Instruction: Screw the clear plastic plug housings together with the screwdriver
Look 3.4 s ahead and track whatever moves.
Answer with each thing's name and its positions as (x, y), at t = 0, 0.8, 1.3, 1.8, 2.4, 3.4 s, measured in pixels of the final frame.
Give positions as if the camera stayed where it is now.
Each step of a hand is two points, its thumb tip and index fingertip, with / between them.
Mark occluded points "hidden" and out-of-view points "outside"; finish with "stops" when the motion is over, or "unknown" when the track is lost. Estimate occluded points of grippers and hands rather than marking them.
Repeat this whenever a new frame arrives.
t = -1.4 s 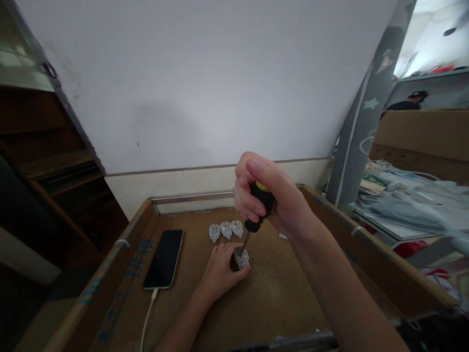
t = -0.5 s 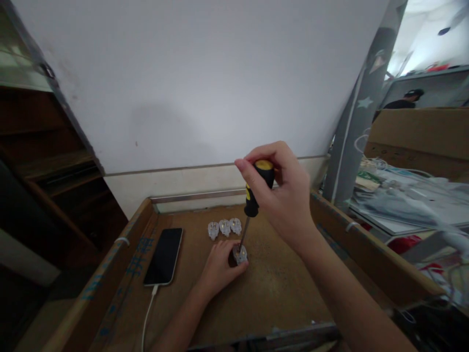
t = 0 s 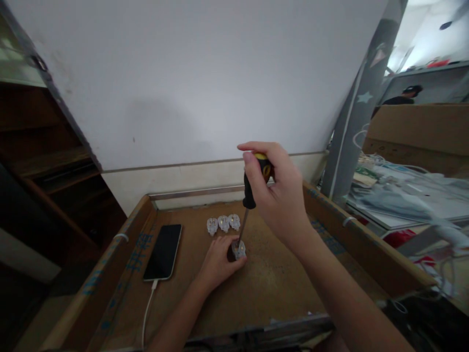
black and yellow screwdriver: (249, 199) (265, 213) (250, 203) (254, 205) (254, 196) (259, 206)
right hand: (246, 155)/(243, 152) (246, 158)/(254, 180) (240, 163)/(239, 144) (242, 157)/(246, 152) (234, 152)/(242, 156) (251, 165)/(259, 181)

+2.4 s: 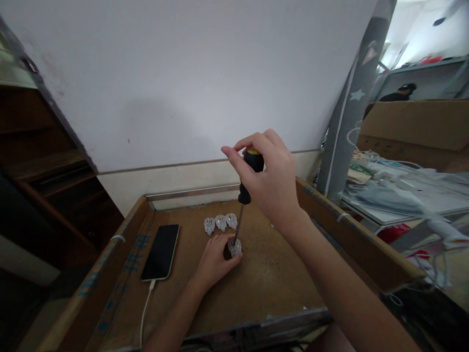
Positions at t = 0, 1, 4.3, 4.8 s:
black and yellow screwdriver: (245, 196) (250, 205) (251, 222) (255, 216)
right hand: (225, 152)/(233, 156) (241, 165)/(250, 180) (241, 192)/(249, 207) (263, 174)/(263, 192)

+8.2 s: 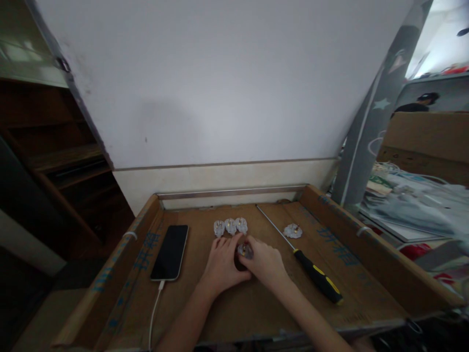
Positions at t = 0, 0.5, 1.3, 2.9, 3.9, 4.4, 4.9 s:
clear plastic plug cover: (245, 249) (248, 248) (246, 242) (253, 240) (256, 238) (262, 237) (262, 235)
brass plug pin: hidden hidden hidden (243, 237) (231, 242) (230, 237) hidden
left hand: (249, 274)/(244, 236) (248, 275)/(247, 239) (238, 246)/(242, 242) (236, 239)/(238, 240) (235, 242)/(238, 238) unknown
right hand: (241, 253)/(245, 246) (245, 240)/(248, 248) (242, 246)/(239, 234) (251, 234)/(247, 237) (255, 232)/(252, 233) (257, 232)/(253, 233) (257, 231)/(255, 229)

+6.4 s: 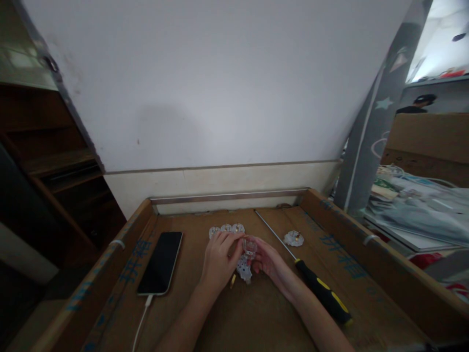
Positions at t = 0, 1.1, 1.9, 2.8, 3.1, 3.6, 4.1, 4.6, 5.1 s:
clear plastic plug cover: (249, 248) (253, 251) (252, 251) (254, 247) (253, 246) (252, 248) (252, 247) (257, 242) (266, 238)
brass plug pin: hidden (242, 241) (247, 242) (251, 239) (251, 239) (250, 240) (251, 239) (257, 234) (265, 231)
left hand: (240, 242)/(245, 237) (241, 245)/(246, 241) (242, 245)/(246, 241) (225, 248)/(230, 246) (224, 248)/(230, 247) (230, 237)/(235, 230) (228, 241)/(233, 231) (199, 227)/(201, 220) (197, 254)/(197, 251)
right hand: (255, 238)/(244, 238) (254, 239)/(245, 241) (253, 240)/(244, 244) (257, 237)/(248, 239) (256, 237)/(248, 239) (256, 239)/(245, 238) (256, 238)/(247, 237) (263, 234)/(255, 234) (270, 230)/(262, 231)

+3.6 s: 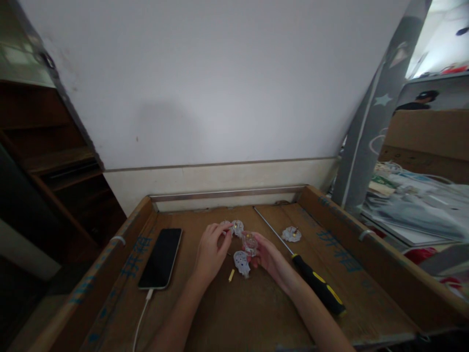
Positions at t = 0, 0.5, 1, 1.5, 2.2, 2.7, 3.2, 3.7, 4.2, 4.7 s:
clear plastic plug cover: (250, 243) (250, 243) (255, 237) (264, 234) (252, 240) (254, 240) (255, 239) (256, 241) (256, 241) (258, 236)
brass plug pin: (248, 236) (248, 235) (254, 230) (263, 227) (251, 231) (253, 231) (253, 230) (255, 232) stops
left hand: (228, 233)/(233, 226) (226, 237)/(231, 227) (198, 223)/(200, 216) (196, 249)/(196, 247) (242, 233)/(245, 231) (244, 239)/(248, 232) (245, 241)/(253, 234) (246, 242)/(256, 237) (244, 243)/(259, 236) (228, 280)/(230, 271)
right hand: (254, 235)/(243, 234) (253, 234)/(245, 233) (261, 230)/(253, 230) (268, 226)/(260, 227) (256, 233)/(246, 230) (257, 232)/(249, 234) (256, 231)/(250, 236) (257, 232)/(251, 235) (258, 232)/(250, 236) (262, 229)/(250, 230)

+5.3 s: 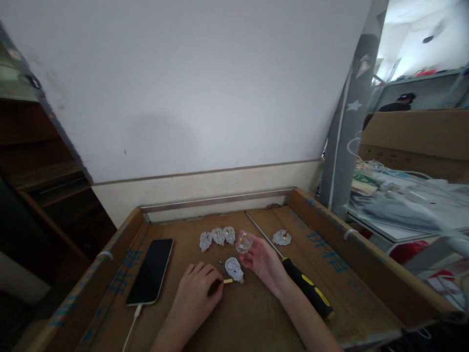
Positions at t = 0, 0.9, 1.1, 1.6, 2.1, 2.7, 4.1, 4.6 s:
white plastic plug base: (234, 270) (234, 270) (234, 270) (234, 270) (234, 270) (234, 270) (235, 269) (230, 258)
brass plug pin: (228, 281) (234, 239) (230, 242) (229, 244) (231, 241) (238, 240) (243, 240) (237, 242)
left hand: (217, 282)/(221, 285) (228, 245)/(230, 244) (226, 246)/(228, 246) (225, 247)/(228, 246) (226, 246)/(230, 242) (229, 251)/(237, 244) (241, 285)/(235, 257) (233, 276)/(231, 245)
right hand: (250, 237)/(239, 233) (240, 245)/(239, 232) (237, 248)/(240, 234) (235, 252)/(237, 235) (235, 252)/(239, 235) (239, 243)/(241, 231) (248, 235)/(243, 237) (238, 244)/(237, 240)

